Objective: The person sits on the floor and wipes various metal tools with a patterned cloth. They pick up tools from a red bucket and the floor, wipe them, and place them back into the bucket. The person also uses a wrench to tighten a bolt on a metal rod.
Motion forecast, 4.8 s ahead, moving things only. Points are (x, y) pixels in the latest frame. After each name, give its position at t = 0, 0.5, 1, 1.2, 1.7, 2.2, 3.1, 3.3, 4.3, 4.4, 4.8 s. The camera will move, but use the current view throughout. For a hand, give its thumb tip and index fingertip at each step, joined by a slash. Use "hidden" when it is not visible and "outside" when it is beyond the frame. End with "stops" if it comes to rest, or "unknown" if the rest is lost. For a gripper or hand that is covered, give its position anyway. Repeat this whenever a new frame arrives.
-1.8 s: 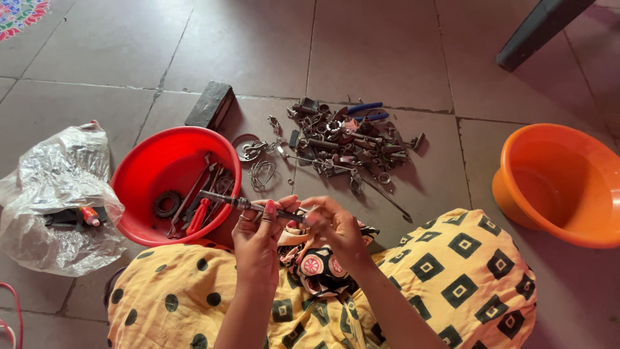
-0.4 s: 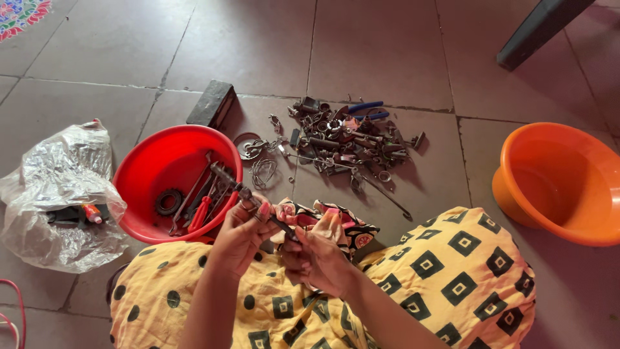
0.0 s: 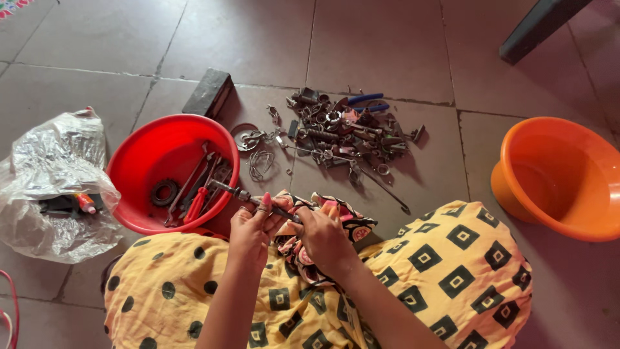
metal axle rod with nuts: (257, 202) (257, 196) (259, 199) (260, 201) (272, 207) (260, 210) (266, 198) (260, 200) (249, 217) (250, 216) (247, 209)
left hand: (267, 197)/(277, 202) (270, 197)/(278, 202) (270, 202)/(275, 205) (268, 201)/(278, 203) (262, 209)/(285, 187) (268, 211)/(274, 211) (278, 202)/(281, 204) (273, 198)/(279, 201) (206, 186)/(230, 215) (216, 184)/(232, 214) (225, 178)/(235, 208)
right hand: (293, 226)/(299, 218) (290, 230)/(296, 224) (295, 228)/(296, 244) (301, 221)/(303, 245) (307, 222)/(312, 250) (300, 232)/(295, 242) (313, 214)/(313, 238) (299, 228)/(302, 221) (293, 233)/(300, 223) (294, 233)/(303, 225) (297, 223)/(298, 245)

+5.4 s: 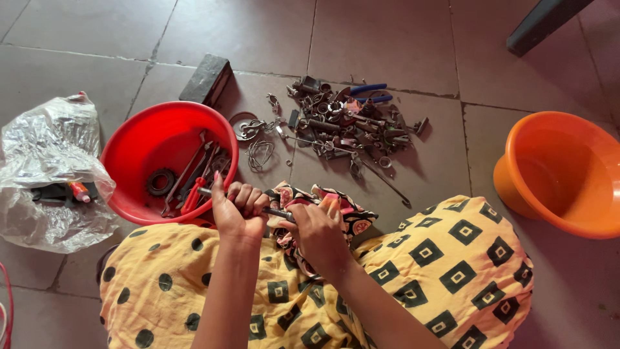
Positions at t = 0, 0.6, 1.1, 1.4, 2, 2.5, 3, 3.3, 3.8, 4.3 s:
metal axle rod with nuts: (247, 204) (243, 206) (241, 202) (248, 203) (271, 208) (276, 220) (270, 226) (208, 222) (117, 239) (109, 242)
left hand: (215, 171)/(230, 199) (212, 173)/(223, 200) (216, 167)/(225, 198) (229, 161)/(233, 194) (263, 176)/(272, 207) (279, 183)/(267, 215) (250, 192)/(251, 220) (177, 203)/(196, 221) (60, 247)/(99, 252) (53, 258)/(92, 257)
right hand: (281, 223)/(292, 209) (283, 225)/(294, 213) (275, 234)/(284, 229) (279, 236)/(278, 253) (293, 230)/(299, 226) (289, 289)/(310, 287) (282, 275)/(294, 276) (271, 268)/(267, 269) (206, 188)/(205, 186) (212, 179)/(205, 177)

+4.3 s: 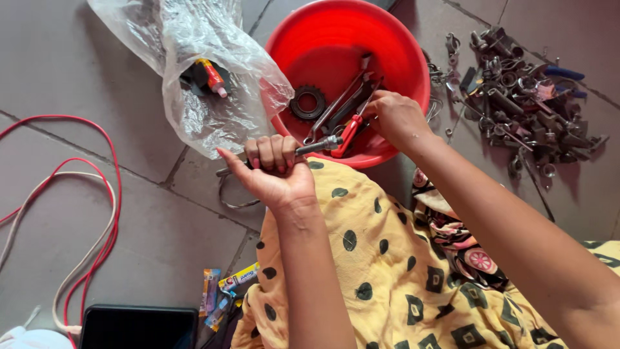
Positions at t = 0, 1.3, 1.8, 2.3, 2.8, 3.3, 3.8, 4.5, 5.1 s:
metal axle rod with nuts: (279, 156) (284, 160) (362, 181) (441, 195) (455, 193) (431, 190) (407, 185) (367, 190) (370, 181)
black open-ended wrench: (347, 110) (383, 89) (443, 236) (500, 253) (511, 256) (522, 260) (524, 242) hidden hidden
pink and black patterned cloth: (457, 233) (457, 233) (457, 233) (457, 233) (457, 233) (457, 233) (457, 233) (457, 233) (464, 210)
left hand: (214, 149)/(255, 165) (221, 151)/(260, 166) (306, 149)/(337, 179) (397, 157)/(427, 190) (407, 152)/(438, 186) (386, 154)/(420, 188) (360, 154)/(395, 184) (319, 164)/(352, 191) (314, 157)/(348, 183)
right hand: (373, 121)/(364, 114) (392, 94)/(389, 83) (442, 239)/(442, 227) (500, 254)/(504, 240) (510, 260)/(518, 250) (515, 254)/(513, 248) (547, 241)/(548, 245) (437, 205)/(429, 205) (414, 192)/(439, 189)

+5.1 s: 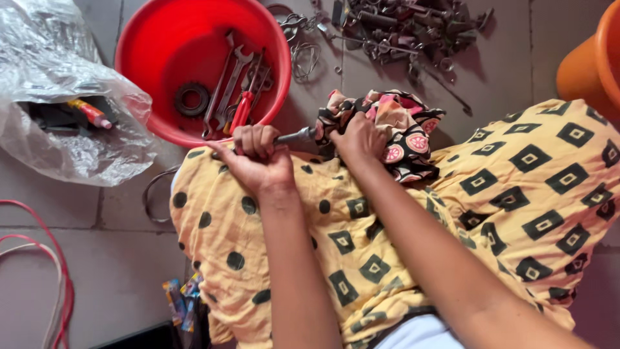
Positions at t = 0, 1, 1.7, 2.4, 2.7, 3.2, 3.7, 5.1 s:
metal axle rod with nuts: (263, 143) (276, 158) (307, 155) (316, 155) (314, 155) (306, 159) (217, 168) (186, 168)
black open-ended wrench: hidden (365, 170) (378, 167) (384, 165) (385, 167) (364, 183) (371, 144) (367, 148)
left hand: (203, 144)/(242, 153) (217, 145)/(253, 159) (245, 135)/(283, 154) (252, 131)/(289, 152) (255, 133)/(290, 152) (250, 145)/(286, 159) (150, 172)/(195, 176) (119, 193)/(160, 188)
right hand: (334, 137)/(355, 125) (359, 165)/(365, 183) (375, 160)/(376, 177) (380, 159)/(384, 179) (381, 160)/(383, 181) (368, 168)/(370, 190) (366, 147)/(365, 131) (232, 93)/(236, 92)

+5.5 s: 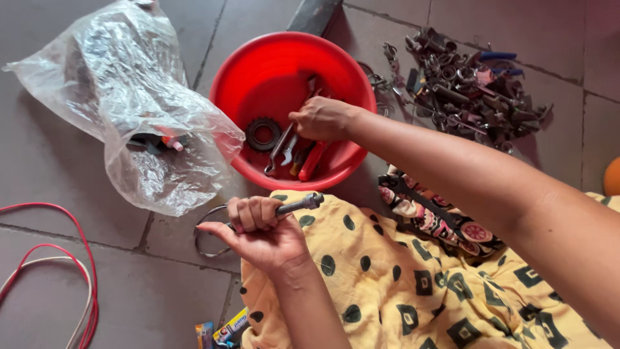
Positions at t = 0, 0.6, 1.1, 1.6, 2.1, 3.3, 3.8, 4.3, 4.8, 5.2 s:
metal axle rod with nuts: (266, 213) (273, 217) (312, 213) (372, 199) (398, 195) (366, 198) (390, 203) (435, 216) (439, 217) (364, 208)
silver open-ended wrench: (298, 134) (307, 128) (546, 186) (473, 210) (500, 229) (507, 209) (521, 208) (521, 220) (517, 224) (478, 190)
left hand: (197, 225)/(242, 226) (199, 230)/(246, 231) (243, 218)/(287, 224) (319, 183)/(356, 203) (347, 177)/(386, 197) (314, 190)/(357, 204) (336, 192)/(378, 209) (387, 191)/(427, 216) (384, 192)/(432, 218) (310, 196)/(363, 219)
right hand: (306, 130)/(312, 127) (312, 127)/(310, 125) (564, 196)/(527, 174) (476, 218)/(460, 209) (507, 235)/(484, 226) (516, 197)/(501, 202) (556, 203)/(535, 203) (554, 212)/(538, 212) (554, 213)/(530, 211) (485, 194)/(480, 188)

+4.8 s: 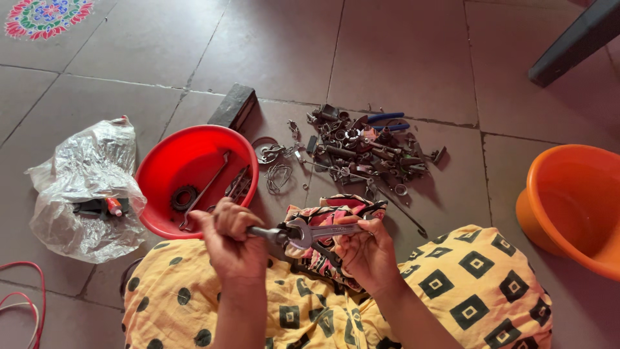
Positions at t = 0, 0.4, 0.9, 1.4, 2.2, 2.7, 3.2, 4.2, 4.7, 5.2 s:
metal axle rod with nuts: (242, 229) (191, 228) (214, 233) (206, 235) (229, 239) (219, 237) (229, 237) stops
silver open-ended wrench: (331, 231) (338, 209) (342, 218) (323, 206) (293, 256) (301, 251) (297, 254) (300, 252) (299, 253) (287, 259)
left hand: (185, 212)/(215, 227) (141, 222)/(171, 234) (164, 226)/(191, 236) (153, 237)/(185, 242) (175, 231)/(207, 243) (167, 230)/(199, 241) (175, 229)/(206, 239) (179, 223)/(209, 235) (179, 222)/(209, 234) (167, 226)/(203, 240)
right hand: (364, 217)/(342, 219) (343, 212)/(341, 207) (351, 227)/(358, 212) (331, 217)/(334, 214) (304, 263)/(301, 254) (309, 259)/(305, 249) (306, 263)/(304, 253) (307, 259)/(306, 249) (305, 260)/(303, 250) (298, 276)/(288, 278)

